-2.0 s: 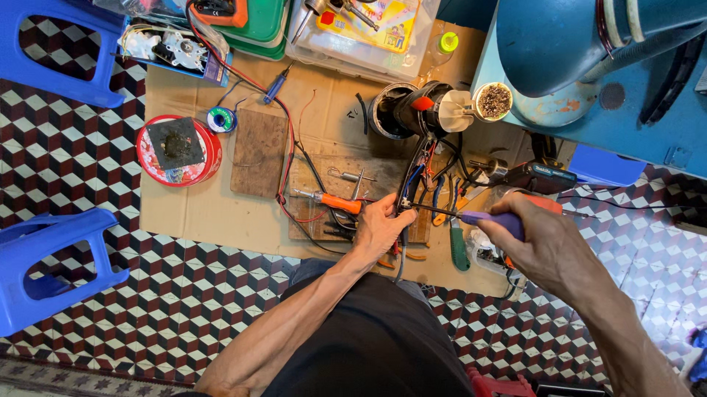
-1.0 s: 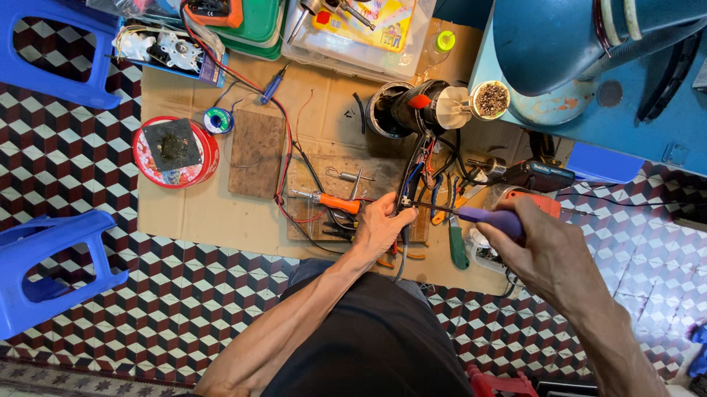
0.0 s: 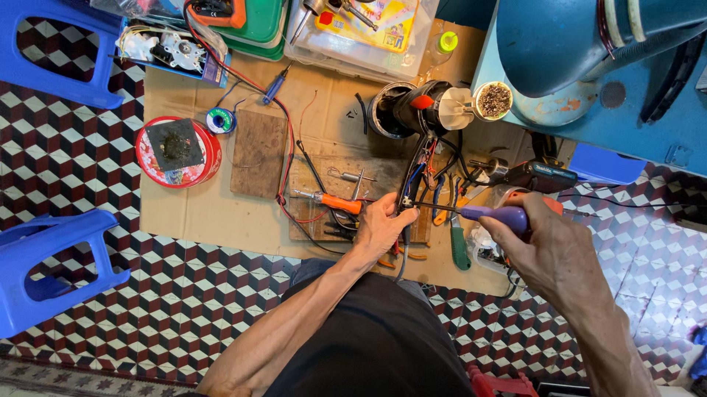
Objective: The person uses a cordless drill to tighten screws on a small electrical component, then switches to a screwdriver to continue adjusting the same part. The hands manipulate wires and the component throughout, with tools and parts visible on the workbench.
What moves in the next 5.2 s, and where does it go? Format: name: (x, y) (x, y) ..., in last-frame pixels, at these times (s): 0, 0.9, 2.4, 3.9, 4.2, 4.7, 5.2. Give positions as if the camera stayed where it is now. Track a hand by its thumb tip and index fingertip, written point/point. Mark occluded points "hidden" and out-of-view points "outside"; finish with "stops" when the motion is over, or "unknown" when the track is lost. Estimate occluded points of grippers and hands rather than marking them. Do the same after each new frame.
purple-handled screwdriver: (474, 213) (474, 218) (467, 213) (464, 216) (464, 218) (465, 217) (535, 239)
right hand: (483, 225)/(505, 218) (483, 230)/(503, 215) (470, 223)/(484, 209) (463, 227)/(482, 217) (467, 235)/(481, 226) (467, 233)/(480, 221) (520, 255)/(522, 259)

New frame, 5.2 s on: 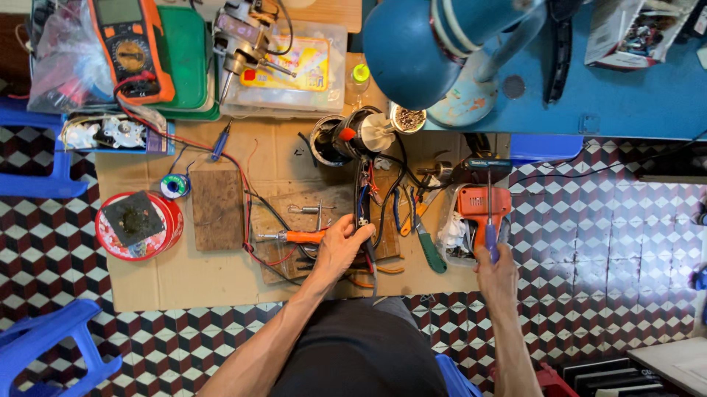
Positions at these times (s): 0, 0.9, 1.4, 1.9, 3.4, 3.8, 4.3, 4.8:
purple-handled screwdriver: (490, 228) (465, 254) stops
left hand: (369, 227)/(366, 218) (364, 192)/(372, 215) (345, 179)/(377, 201) (338, 174)/(370, 198) (342, 188)/(373, 206) (353, 203)/(366, 195) (365, 199)/(347, 189) (362, 198)/(351, 185)
right hand: (480, 247)/(484, 250) (458, 267)/(468, 265) (373, 256)/(362, 258) (363, 270)/(352, 272) (369, 254)/(366, 244) (380, 205)/(388, 190) (388, 192)/(389, 184) (386, 193)/(386, 185)

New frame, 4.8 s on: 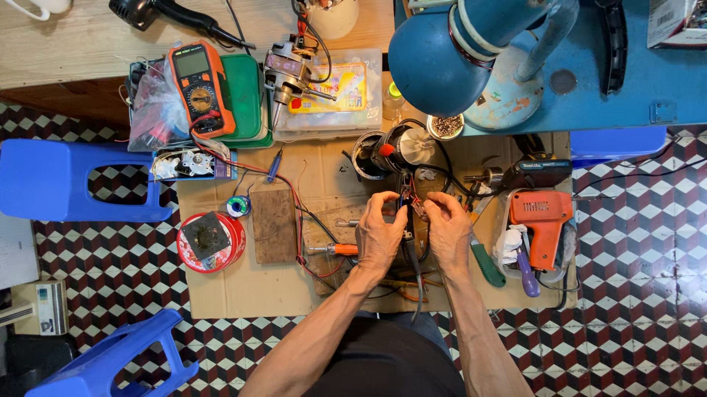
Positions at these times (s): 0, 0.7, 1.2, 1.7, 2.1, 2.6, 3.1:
disassembled black hair dryer: (405, 174) (403, 170) (404, 148) stops
left hand: (403, 208)/(393, 197) (408, 205)/(392, 193) (372, 167)/(343, 137) (396, 160)/(373, 112) (387, 163)/(362, 106) (381, 164)/(371, 140) (385, 164)/(374, 141)
right hand: (428, 202)/(428, 195) (401, 229)/(410, 225) (446, 193)/(450, 177) (453, 190)/(458, 170) (417, 209)/(437, 198) (412, 214)/(433, 202) (411, 200)/(429, 198)

